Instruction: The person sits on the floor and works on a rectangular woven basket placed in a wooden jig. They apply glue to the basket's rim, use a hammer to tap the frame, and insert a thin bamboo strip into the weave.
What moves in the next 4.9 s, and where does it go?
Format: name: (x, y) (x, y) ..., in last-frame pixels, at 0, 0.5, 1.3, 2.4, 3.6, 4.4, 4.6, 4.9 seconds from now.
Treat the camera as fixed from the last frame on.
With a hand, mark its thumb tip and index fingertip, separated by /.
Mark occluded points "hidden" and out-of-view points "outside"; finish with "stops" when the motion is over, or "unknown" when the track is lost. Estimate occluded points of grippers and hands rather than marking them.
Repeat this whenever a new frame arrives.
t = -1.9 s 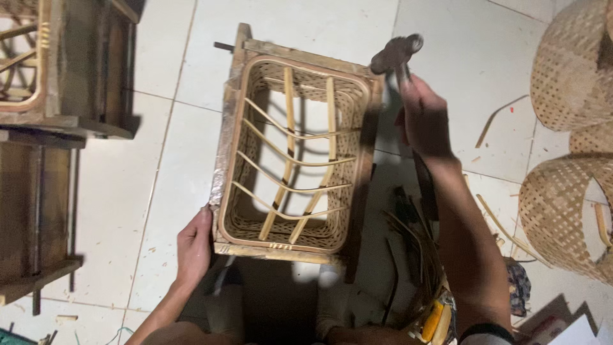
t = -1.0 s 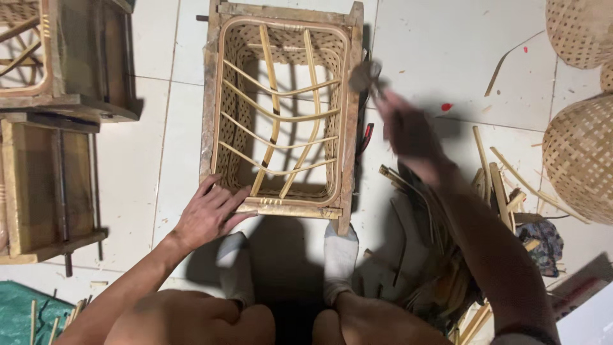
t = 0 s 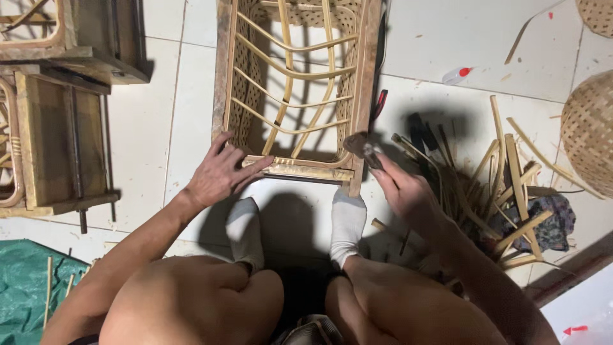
ball-peen hammer: (372, 159) (382, 91) (376, 181) (386, 182) (404, 210) stops
red-handled pliers: (380, 100) (380, 100) (380, 100) (380, 100) (380, 100) (425, 101) (455, 61) (321, 95)
left hand: (259, 176)/(273, 156) (270, 179)/(277, 160) (245, 152)/(238, 138) (216, 150)/(214, 136) (289, 182)/(267, 171) (247, 141)/(251, 143) (234, 100)/(249, 103) (302, 62)/(317, 49)
right hand: (378, 174)/(378, 153) (391, 103)/(383, 103) (390, 201)/(388, 185) (385, 199)/(388, 186) (407, 114)/(402, 93) (436, 119)/(451, 117) (463, 94)/(464, 93) (340, 107)/(334, 110)

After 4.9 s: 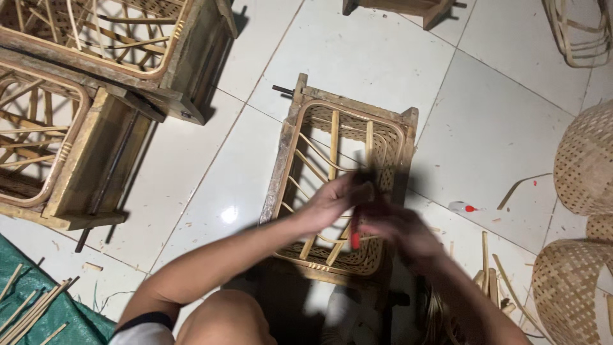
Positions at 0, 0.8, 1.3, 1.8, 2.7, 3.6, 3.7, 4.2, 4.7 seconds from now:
red-handled pliers: (362, 206) (345, 131) (342, 126) (341, 128) (361, 139) (401, 154) (400, 155) (404, 162) (409, 166)
left hand: (360, 184)/(371, 174) (312, 121)/(304, 103) (314, 122)/(305, 103) (312, 123)/(303, 105) (338, 107)/(335, 91) (335, 103)/(335, 90) (332, 103)/(332, 90) (338, 105)/(300, 67) (332, 97)/(297, 68)
right hand: (372, 217)/(364, 214) (350, 150)/(349, 151) (353, 144)/(354, 147) (353, 150)/(350, 149) (356, 155)/(356, 160) (404, 172)/(391, 170) (403, 170)/(391, 170) (402, 168)/(395, 175) (418, 177)/(411, 183)

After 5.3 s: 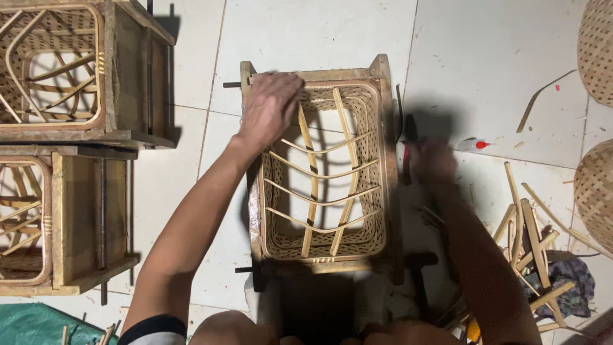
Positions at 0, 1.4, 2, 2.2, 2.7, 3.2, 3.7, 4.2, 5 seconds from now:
ball-peen hammer: (419, 278) (419, 278) (419, 278) (419, 278) (418, 275) (417, 273) (443, 268) (413, 238) (399, 114)
left hand: (293, 97)/(299, 82) (274, 102)/(299, 79) (275, 89)/(305, 72) (275, 127)/(280, 108) (290, 267)/(312, 256) (269, 263)/(309, 251) (276, 268)/(313, 253) (272, 270)/(308, 252) (267, 187)/(252, 167)
right hand: (406, 146)/(421, 147) (297, 105)/(301, 107) (300, 102)/(308, 96) (363, 121)/(361, 118) (398, 247)/(395, 229) (398, 273)/(416, 261) (440, 282)/(436, 283) (414, 247)/(408, 236) (397, 116)/(394, 120)

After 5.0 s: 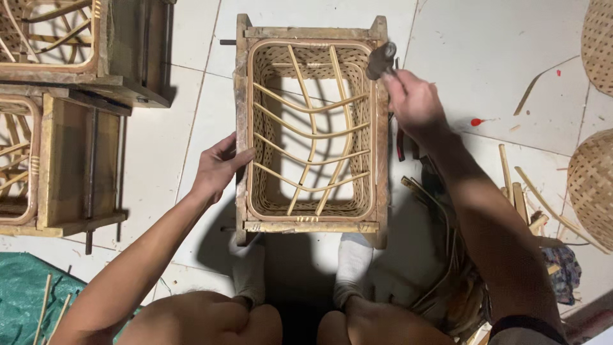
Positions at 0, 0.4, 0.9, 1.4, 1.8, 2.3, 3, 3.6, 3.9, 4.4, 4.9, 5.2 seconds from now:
ball-peen hammer: (388, 73) (396, 56) (398, 78) (317, 12) (227, 5) (207, 65) (297, 253) (379, 250) (428, 227) (402, 231) (397, 240) (397, 240)
small glue bottle with red nozzle: (467, 124) (467, 124) (467, 124) (467, 124) (467, 124) (467, 124) (467, 124) (467, 124) (467, 124) (467, 124) (473, 132) (454, 106)
left hand: (253, 151)/(241, 131) (253, 146)/(237, 131) (249, 126)/(245, 122) (243, 116)/(236, 114) (243, 114)/(235, 110) (203, 122)/(236, 128) (214, 208)/(216, 190) (263, 243)/(283, 229) (272, 247)/(274, 222) (278, 252)/(276, 221) (233, 156)/(219, 130) (234, 89)/(197, 62)
right hand: (389, 78)/(386, 84) (396, 70)/(391, 81) (402, 90)/(400, 111) (326, 22)/(322, 34) (247, 21)/(252, 39) (227, 72)/(231, 78) (308, 266)/(306, 240) (390, 265)/(391, 251) (420, 241)/(426, 230) (392, 235)/(402, 231) (457, 124)/(457, 139) (434, 111)/(453, 112)

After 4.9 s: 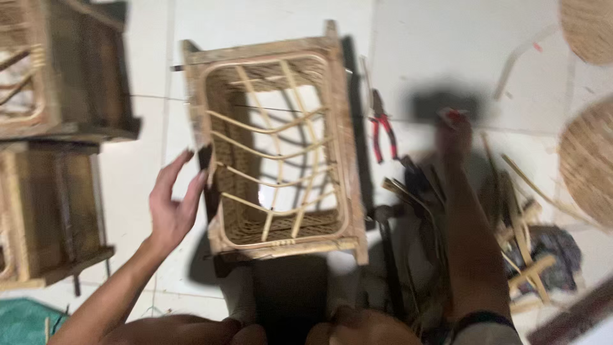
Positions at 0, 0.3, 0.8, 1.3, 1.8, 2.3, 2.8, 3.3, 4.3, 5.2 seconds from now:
small glue bottle with red nozzle: (450, 119) (421, 99) (243, 65) (229, 58) (228, 58) (252, 58) (273, 55) (294, 48) (333, 48) (337, 115)
left hand: (202, 178)/(185, 154) (200, 108)/(160, 85) (202, 89)/(174, 65) (204, 89)/(174, 65) (203, 89)/(174, 63) (206, 89)/(177, 64) (206, 90)/(179, 64) (205, 89)/(179, 64) (207, 92)/(184, 62) (207, 84)/(188, 66)
right hand: (434, 112)/(436, 126) (402, 107)/(421, 105) (248, 82)/(245, 53) (237, 66)/(232, 45) (242, 67)/(231, 46) (262, 68)/(254, 47) (279, 65)/(276, 46) (291, 52)/(297, 41) (338, 46)/(340, 39) (338, 115)/(337, 125)

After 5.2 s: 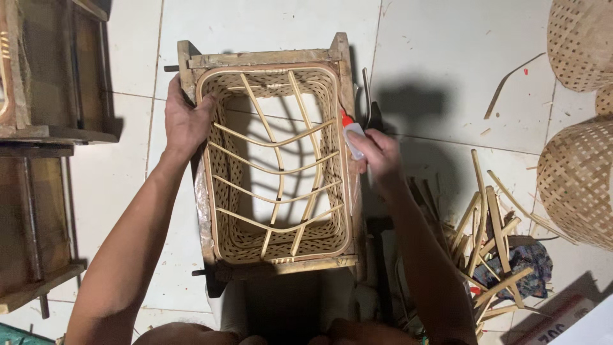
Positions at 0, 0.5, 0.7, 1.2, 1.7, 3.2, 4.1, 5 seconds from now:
small glue bottle with red nozzle: (353, 137) (353, 134) (357, 160) (353, 170) (356, 190) (357, 248) (366, 277) (357, 283)
left hand: (212, 96)/(190, 74) (211, 95)/(194, 78) (210, 95)/(192, 76) (209, 94)/(188, 75) (209, 93)/(188, 77) (213, 162)/(183, 124) (219, 210)/(193, 179) (229, 272)/(202, 237)
right hand: (355, 137)/(351, 145) (353, 129)/(352, 142) (358, 156)/(355, 164) (354, 167)/(352, 178) (358, 188)/(356, 197) (359, 247)/(355, 253) (367, 287)/(372, 267) (363, 294)/(360, 274)

